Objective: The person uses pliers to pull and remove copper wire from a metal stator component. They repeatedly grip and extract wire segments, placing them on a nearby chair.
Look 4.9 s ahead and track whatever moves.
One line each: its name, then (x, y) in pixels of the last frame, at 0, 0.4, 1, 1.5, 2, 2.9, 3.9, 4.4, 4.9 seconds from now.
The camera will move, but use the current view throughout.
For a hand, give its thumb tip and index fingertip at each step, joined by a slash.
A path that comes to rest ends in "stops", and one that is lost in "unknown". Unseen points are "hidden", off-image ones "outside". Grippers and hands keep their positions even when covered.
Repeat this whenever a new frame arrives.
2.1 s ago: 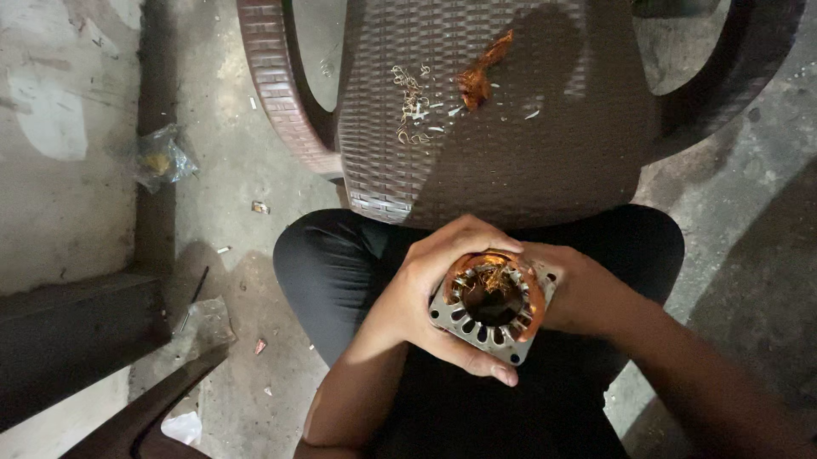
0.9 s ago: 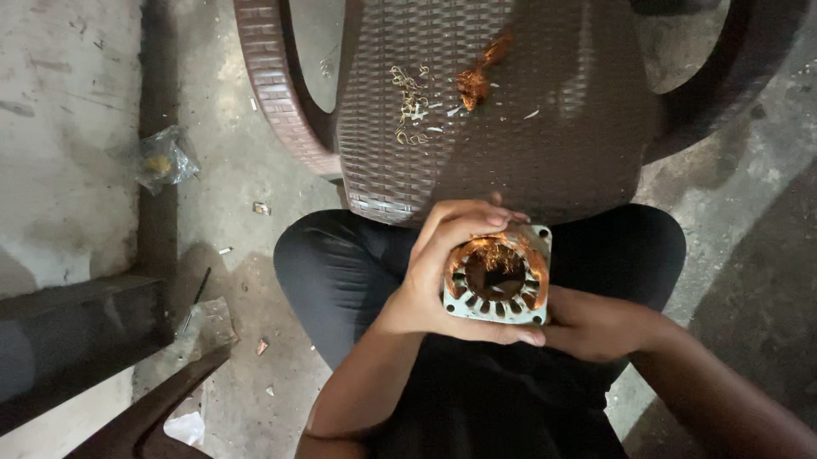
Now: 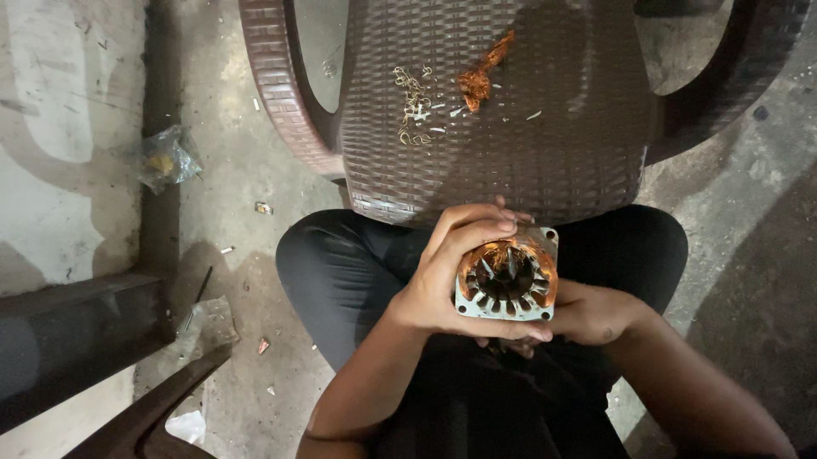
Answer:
metal stator with copper windings: (507, 274) (495, 279) (508, 298) (498, 300) (499, 290) (498, 284) (496, 269) (498, 266) (501, 278)
left hand: (538, 340)/(508, 230) (517, 344)/(501, 234) (527, 359)/(526, 238) (509, 373)/(514, 246) (513, 364)/(513, 236) (526, 347)/(500, 242) (529, 330)/(496, 225) (523, 322)/(494, 224) (527, 341)/(506, 234)
right hand: (519, 329)/(492, 330) (527, 332)/(503, 332) (502, 348)/(483, 311) (508, 312)/(505, 287) (507, 306)/(503, 281) (530, 330)/(504, 305) (519, 307)/(496, 302) (518, 311)/(494, 310) (499, 363)/(491, 338)

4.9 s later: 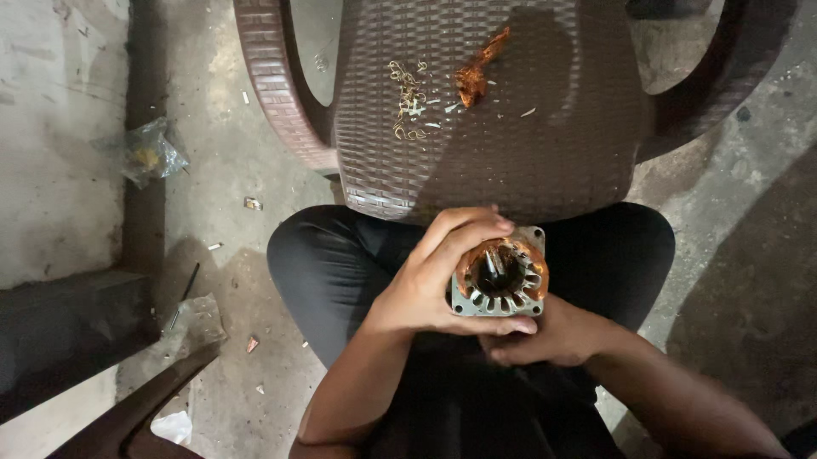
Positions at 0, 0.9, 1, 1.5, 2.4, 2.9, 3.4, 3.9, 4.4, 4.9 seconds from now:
metal stator with copper windings: (499, 273) (495, 278) (488, 267) (509, 261) (521, 259) (515, 256) (516, 287) (498, 262) (476, 263) (476, 272)
long-nose pliers: (494, 265) (558, 270) (566, 271) (606, 274) (561, 241) (556, 246) (574, 270) (550, 260) (538, 267) (542, 281)
left hand: (525, 336)/(505, 229) (515, 345)/(504, 226) (509, 333)/(493, 216) (540, 314)/(514, 210) (552, 297)/(513, 211) (546, 299)/(513, 210) (530, 350)/(530, 247) (421, 277)/(477, 217) (419, 243)/(463, 207) (414, 249)/(474, 224)
right hand: (495, 358)/(487, 334) (509, 336)/(482, 310) (513, 329)/(493, 309) (648, 310)/(651, 278) (615, 286)/(652, 273) (574, 294)/(607, 259) (631, 296)/(667, 282) (575, 319)/(619, 283) (580, 287)/(612, 283) (570, 301)/(607, 285)

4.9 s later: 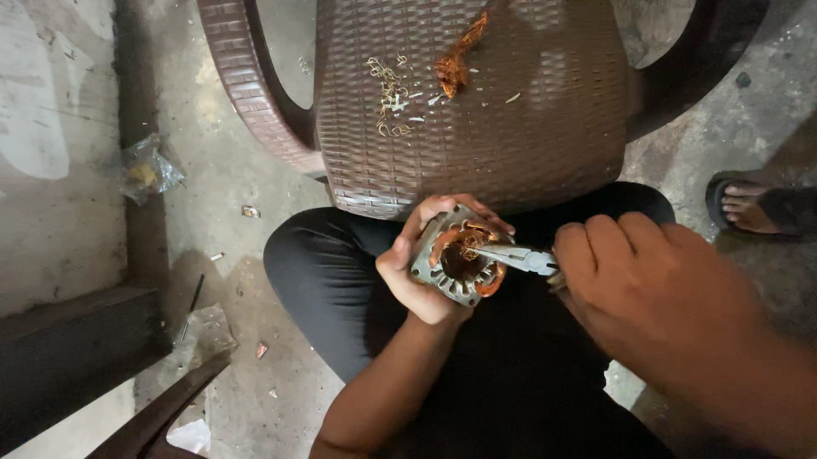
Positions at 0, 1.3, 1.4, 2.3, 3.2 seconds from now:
metal stator with copper windings: (462, 256) (459, 259) (459, 261) (457, 269) (454, 239)
long-nose pliers: (531, 260) (531, 273) (533, 275) (538, 303) (525, 240)
left hand: (398, 239)/(456, 208) (392, 272)/(448, 216) (395, 269)/(458, 217) (414, 274)/(488, 254) (379, 222)/(452, 196)
right hand: (561, 278)/(596, 259) (557, 306)/(575, 325) (559, 306)/(577, 325) (559, 357)/(573, 328) (539, 277)/(560, 257)

